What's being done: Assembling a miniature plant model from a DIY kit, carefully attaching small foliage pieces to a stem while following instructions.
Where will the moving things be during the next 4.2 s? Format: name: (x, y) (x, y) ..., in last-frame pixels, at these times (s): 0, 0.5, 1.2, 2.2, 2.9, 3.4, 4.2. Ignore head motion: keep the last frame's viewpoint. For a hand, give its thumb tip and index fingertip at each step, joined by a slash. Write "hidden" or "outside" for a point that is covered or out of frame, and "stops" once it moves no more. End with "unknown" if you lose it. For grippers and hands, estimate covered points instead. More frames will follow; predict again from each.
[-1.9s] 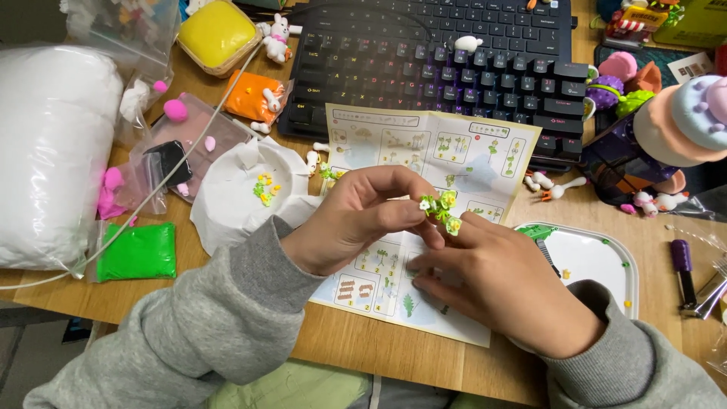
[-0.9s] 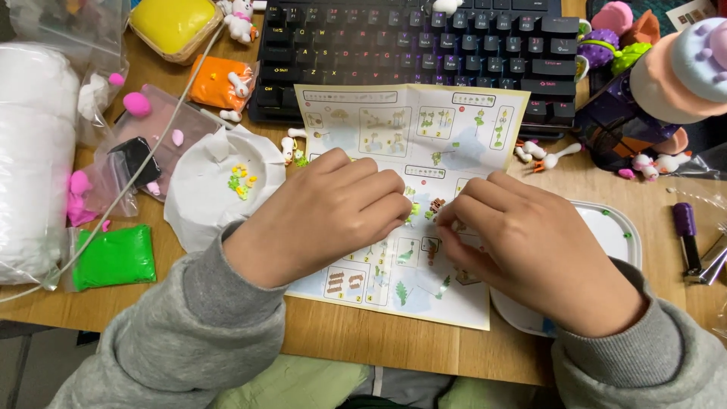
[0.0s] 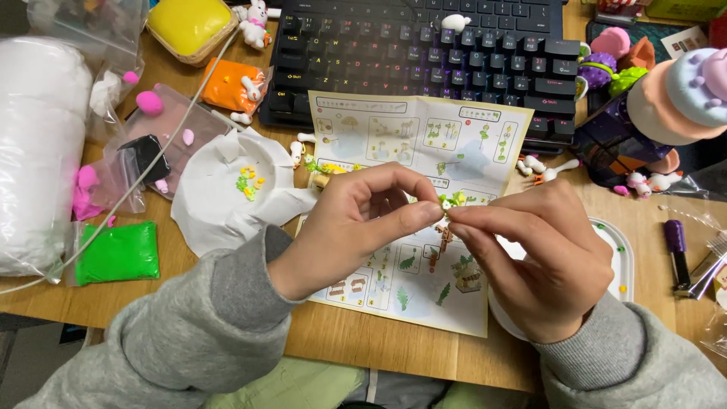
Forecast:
miniature green flowering sprig: (452, 202) (451, 195) (447, 191) (440, 185) (442, 189) stops
right hand: (457, 218)/(462, 212) (456, 206)/(470, 207) (448, 202)/(463, 195) (446, 206)/(456, 197) stops

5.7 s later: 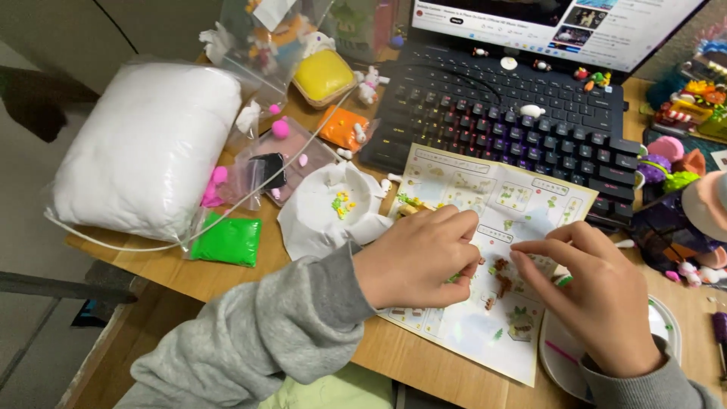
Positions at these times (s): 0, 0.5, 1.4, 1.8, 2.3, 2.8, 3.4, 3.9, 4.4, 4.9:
miniature green flowering sprig: (454, 276) (452, 269) (447, 256) stops
small pale pink clay lump: (302, 160) (302, 160) (302, 160) (302, 160) (302, 160) (302, 160) hidden hidden (495, 282) (512, 277)
left hand: (461, 274)/(454, 273) (463, 258)/(451, 252) (197, 118)/(214, 121) (263, 106)/(254, 120) (276, 104)/(263, 125) (307, 164)/(303, 161) (281, 144)/(287, 157) (339, 165)/(336, 172) (490, 285)/(481, 275) (499, 295)/(511, 268)
right hand: (518, 257)/(516, 251) (516, 258)/(513, 248) (516, 254)/(514, 243) (518, 254)/(515, 244) (516, 255)/(516, 247) (514, 255)/(512, 248) (513, 263)/(511, 255) (513, 264)/(509, 255) (502, 293)/(493, 275) (515, 281)/(512, 283)

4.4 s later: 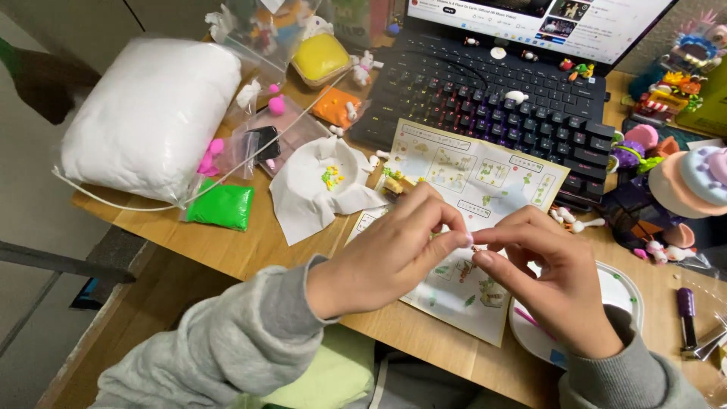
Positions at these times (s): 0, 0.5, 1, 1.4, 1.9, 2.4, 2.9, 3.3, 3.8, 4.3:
small pale pink clay lump: (468, 239) (487, 241) (348, 156) (278, 113) hidden hidden hidden hidden (466, 234) (476, 232)
left hand: (462, 240)/(457, 236) (472, 253)/(484, 228) (339, 118)/(355, 117) (273, 114)/(274, 113) (267, 120)/(267, 131) (278, 107)/(272, 112) (268, 117)/(263, 119) (348, 139)/(361, 138) (464, 241)/(456, 235) (472, 228)/(468, 229)
right hand: (478, 256)/(470, 239) (493, 250)/(490, 252) (498, 241)/(485, 241) (483, 255)/(473, 254) (478, 257)/(468, 258) (476, 257)/(466, 261) (473, 254)/(464, 259) (470, 252)/(460, 256) (469, 245)/(470, 238) (477, 238)/(484, 230)

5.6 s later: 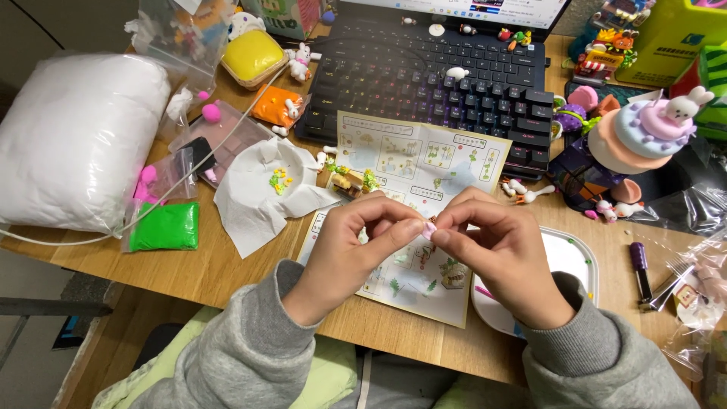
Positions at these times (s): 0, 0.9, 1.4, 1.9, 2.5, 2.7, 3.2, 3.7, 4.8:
small pale pink clay lump: (429, 229) (439, 217) (435, 217) (430, 223) (410, 215) (375, 191) (314, 158) (258, 128) (258, 128)
left hand: (421, 226)/(424, 228) (433, 225)/(437, 218) (426, 220)/(428, 217) (422, 224)/(426, 222) (399, 217)/(405, 213) (361, 193)/(369, 186) (226, 104)/(228, 103) (326, 156)/(322, 158) (394, 211)/(393, 234)
right hand: (433, 233)/(432, 237) (442, 210)/(451, 216) (446, 217)/(441, 218) (438, 222)/(442, 228) (451, 215)/(437, 215) (458, 212)/(447, 210) (408, 271)/(412, 264) (409, 264)/(425, 261) (455, 214)/(458, 211)

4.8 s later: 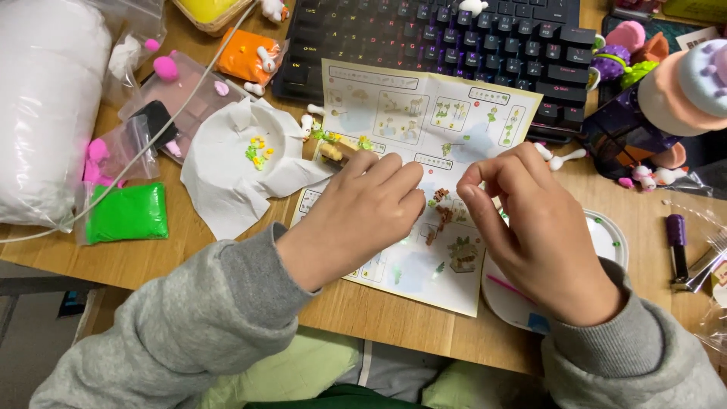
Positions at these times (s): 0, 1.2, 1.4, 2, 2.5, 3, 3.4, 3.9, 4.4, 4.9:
tiny white flower piece: hidden (454, 194) (457, 197) (458, 201) (451, 202) (455, 209) (453, 205) (444, 210) (442, 215) hidden
left hand: (394, 186)/(393, 215) (445, 196)/(453, 204) (447, 202)/(456, 206) (443, 197)/(452, 204) (440, 199)/(443, 210) (442, 208)/(453, 214) (443, 207)/(452, 214) (436, 211)/(443, 215) (436, 216)/(442, 225) (346, 195)/(346, 182)
right hand: (468, 191)/(471, 187) (464, 195)/(466, 193) (460, 200)/(468, 193) (464, 203)/(459, 190) (451, 209)/(456, 191) (456, 211)/(465, 200) (456, 209)/(463, 199) (446, 216)/(452, 197) (441, 218)/(453, 200) (437, 216)/(449, 204)

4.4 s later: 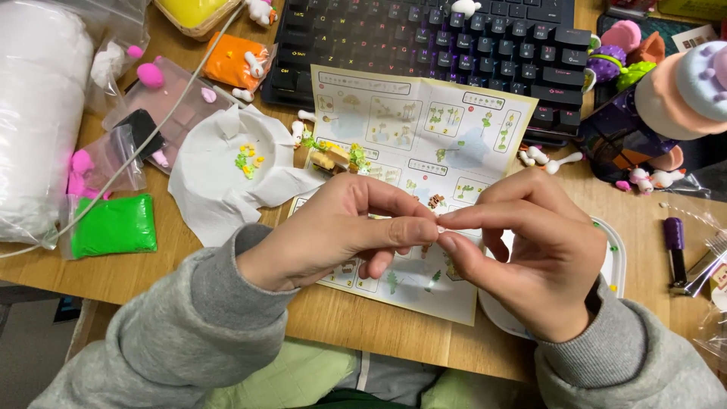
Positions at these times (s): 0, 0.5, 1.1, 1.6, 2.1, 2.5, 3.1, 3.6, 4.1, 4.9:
miniature green flowering sprig: hidden (380, 211) (380, 211) (389, 237) (397, 244) (396, 241) (407, 207) (437, 203) (432, 202) (430, 206)
tiny white flower piece: (440, 228) hidden hidden hidden hidden hidden (430, 223) (442, 206) (432, 213) (427, 221)
left hand: (434, 231)/(440, 239) (339, 209)/(339, 195) (369, 213)/(373, 195) (380, 222)/(374, 217) (389, 246)/(389, 231) (385, 240)/(388, 235) (387, 220)/(401, 217) (418, 217)/(434, 201) (420, 227)/(427, 202) (420, 229)/(423, 213)
right hand: (438, 231)/(451, 213) (434, 229)/(446, 217) (420, 232)/(425, 222) (430, 225)/(435, 215) (418, 239)/(421, 225) (418, 250)/(413, 238) (434, 233)/(434, 220) (450, 210)/(442, 213) (438, 215)/(432, 220) (436, 224)/(431, 230)

